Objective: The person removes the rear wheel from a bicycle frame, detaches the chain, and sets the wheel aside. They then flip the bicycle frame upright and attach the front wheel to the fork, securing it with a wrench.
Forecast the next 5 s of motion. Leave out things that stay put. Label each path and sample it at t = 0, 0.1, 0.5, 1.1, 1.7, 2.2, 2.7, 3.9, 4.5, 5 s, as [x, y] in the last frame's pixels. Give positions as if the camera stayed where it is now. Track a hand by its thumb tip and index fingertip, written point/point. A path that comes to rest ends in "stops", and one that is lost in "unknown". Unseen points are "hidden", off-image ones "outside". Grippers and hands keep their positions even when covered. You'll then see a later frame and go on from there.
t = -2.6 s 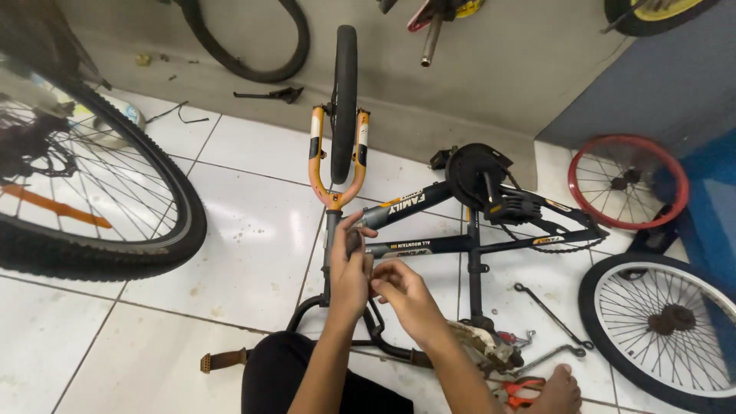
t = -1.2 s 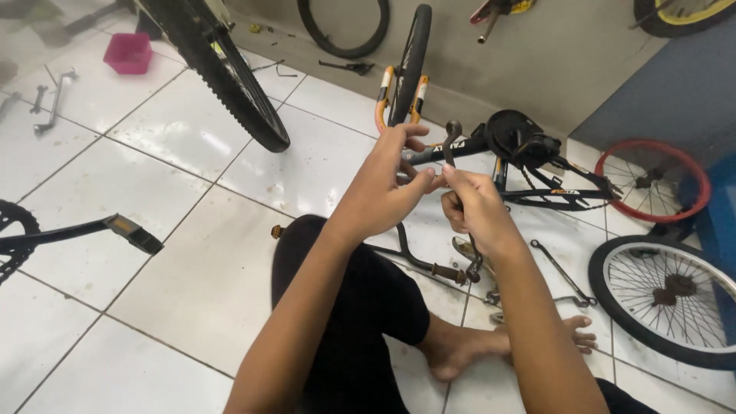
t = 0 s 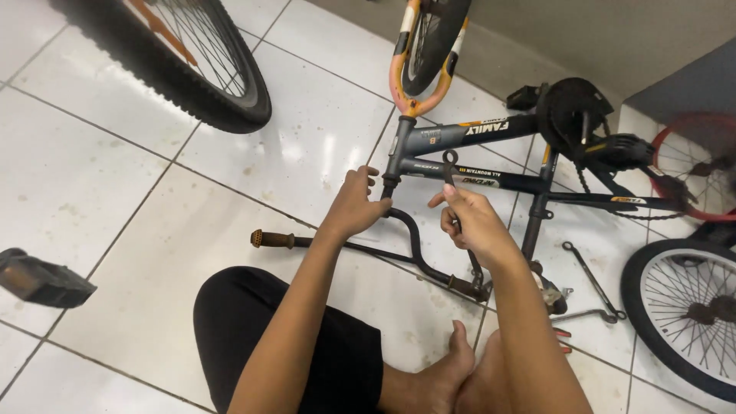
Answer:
small black bicycle with orange fork: [489, 144] [489, 144] [499, 148] [500, 141] [500, 141] [514, 140] [508, 141] [501, 142] [507, 138] [504, 135]
dark offset ring wrench: [459, 216] [452, 212] [454, 172] [448, 140] [451, 122] [455, 116] [456, 116] [438, 76] [434, 74] [436, 70]
left hand: [390, 204]/[375, 176] [384, 217]/[372, 185] [390, 231]/[380, 219] [370, 214]/[366, 207] [397, 221]/[366, 210] [352, 211]/[352, 206] [387, 216]/[369, 203] [360, 214]/[346, 218] [380, 194]/[352, 213] [397, 201]/[360, 200]
right hand: [448, 184]/[430, 203] [439, 189]/[434, 195] [435, 169]/[444, 161] [413, 140]/[444, 128] [413, 134]/[447, 127] [415, 128]/[449, 124] [419, 118]/[450, 125] [430, 79]/[438, 88] [427, 80]/[435, 87] [428, 71]/[436, 75]

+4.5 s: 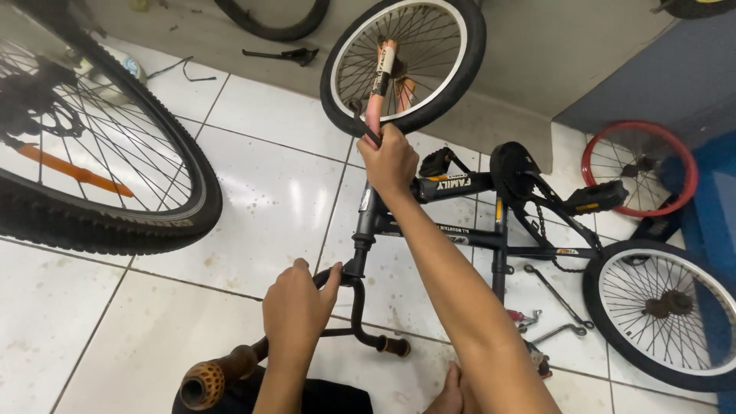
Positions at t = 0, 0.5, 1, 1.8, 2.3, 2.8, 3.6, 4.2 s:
small black bicycle with orange fork: [453, 187] [451, 184] [450, 187] [432, 194] [431, 193] [434, 200] [450, 211] [418, 201]
dark offset ring wrench: [373, 136] [374, 130] [383, 160] [367, 226] [347, 240] [350, 248] [462, 230] [455, 318]
left hand: [335, 268]/[309, 292] [353, 274]/[315, 278] [309, 283]/[304, 280] [325, 266]/[296, 301] [319, 270]/[306, 278] [283, 349]/[227, 290] [367, 328]/[345, 343] [342, 372]/[344, 366]
right hand: [367, 141]/[376, 148] [367, 132]/[375, 135] [371, 156]/[380, 160] [341, 228]/[363, 221] [335, 237]/[339, 268] [335, 236]/[344, 266] [450, 222]/[442, 242] [412, 336]/[438, 317]

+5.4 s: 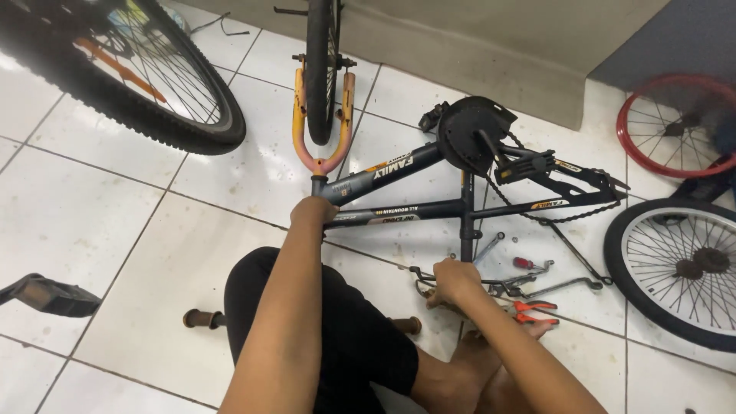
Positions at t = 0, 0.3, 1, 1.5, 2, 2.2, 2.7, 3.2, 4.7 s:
small black bicycle with orange fork: [393, 173] [393, 180] [392, 182] [369, 169] [359, 166] [360, 166] [357, 167] [383, 152] [387, 164]
dark offset ring wrench: [443, 279] [442, 284] [428, 254] [378, 116] [358, 125] [356, 126] [352, 125] [343, 117] [351, 123]
left hand: [337, 210]/[318, 217] [335, 220]/[316, 215] [344, 165]/[292, 152] [318, 111]/[304, 79] [319, 112]/[307, 85] [319, 113]/[308, 88] [319, 113]/[307, 89] [319, 118]/[306, 92] [318, 132]/[313, 106]
right hand: [431, 306]/[446, 285] [438, 310]/[447, 291] [417, 265]/[413, 252] [371, 108]/[373, 90] [355, 114]/[355, 96] [354, 114]/[355, 95] [352, 108]/[354, 96] [329, 154]/[349, 117] [351, 141]/[346, 160]

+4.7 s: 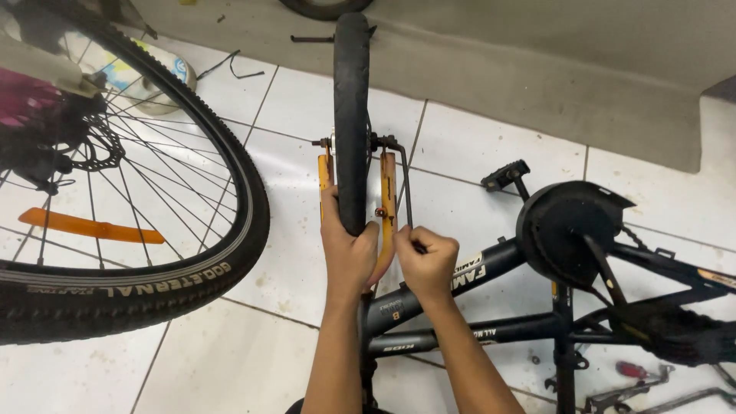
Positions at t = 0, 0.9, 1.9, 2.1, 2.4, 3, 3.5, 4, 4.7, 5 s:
small black bicycle with orange fork: [466, 274] [464, 278] [465, 274] [485, 266] [443, 287] [457, 279] [455, 277] [454, 278] [453, 279] [459, 280]
dark offset ring wrench: [407, 205] [409, 205] [404, 202] [408, 201] [430, 203] [453, 144] [419, 118] [405, 118] [400, 127] [400, 125]
right hand: [408, 228]/[404, 256] [428, 233]/[416, 264] [408, 224]/[409, 198] [407, 216]/[412, 192] [428, 214]/[426, 199] [462, 141]/[454, 140] [427, 107]/[422, 106] [418, 77]/[399, 77] [397, 89]/[397, 97] [390, 57]/[379, 97]

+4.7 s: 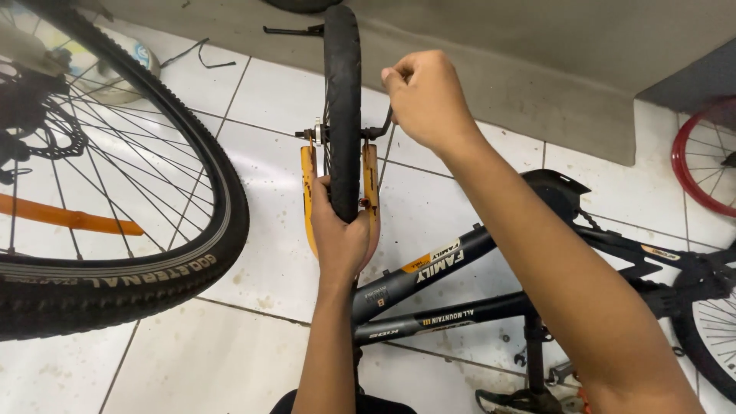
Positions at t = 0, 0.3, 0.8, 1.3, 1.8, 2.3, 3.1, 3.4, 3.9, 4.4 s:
small black bicycle with orange fork: [437, 265] [443, 266] [432, 270] [430, 273] [423, 275] [439, 266] [414, 279] [417, 278] [426, 272] [423, 275]
dark offset ring wrench: [390, 115] [395, 111] [412, 124] [391, 129] [396, 127] [384, 192] [387, 188] [385, 178] [412, 177] [397, 178]
left hand: [357, 218]/[347, 185] [358, 217]/[347, 186] [356, 216]/[347, 185] [358, 219]/[351, 187] [363, 188]/[347, 186] [347, 197]/[343, 185] [356, 192]/[348, 187] stops
right hand: [389, 76]/[387, 86] [389, 42]/[374, 82] [452, 79]/[460, 117] [410, 54]/[405, 68] [415, 84]/[434, 124] [380, 222]/[383, 254] [385, 218]/[377, 207] [384, 189]/[374, 183] [413, 180]/[414, 161] [397, 191]/[398, 167]

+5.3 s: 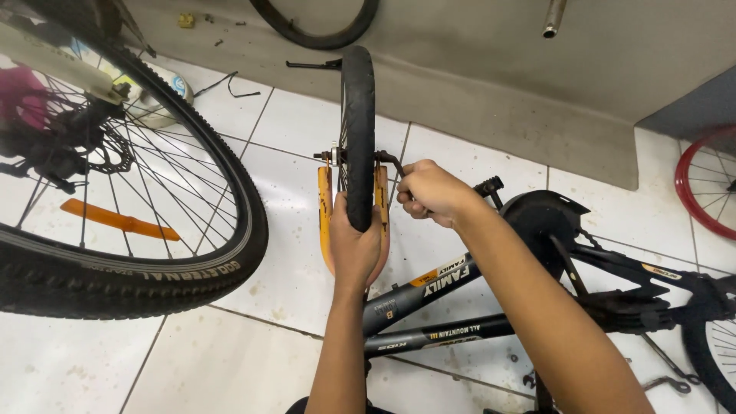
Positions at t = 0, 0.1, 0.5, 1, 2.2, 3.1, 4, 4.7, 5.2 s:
small black bicycle with orange fork: [444, 278] [445, 280] [456, 272] [441, 282] [446, 276] [455, 275] [467, 271] [466, 285] [485, 303]
dark offset ring wrench: [403, 176] [403, 181] [397, 196] [423, 199] [404, 175] [393, 194] [428, 210] [507, 340] [521, 339]
left hand: [373, 207]/[369, 204] [372, 208]/[370, 203] [374, 208]/[369, 203] [374, 207]/[370, 201] [369, 207]/[366, 203] [372, 211]/[366, 203] [369, 205]/[358, 201] [372, 220]/[360, 198] [432, 289]/[428, 257]
right hand: [402, 188]/[393, 190] [401, 199]/[394, 195] [396, 237]/[407, 196] [430, 217]/[429, 191] [405, 195]/[402, 198] [391, 243]/[400, 198] [422, 237]/[416, 222] [499, 349]/[492, 367] [513, 356]/[507, 354]

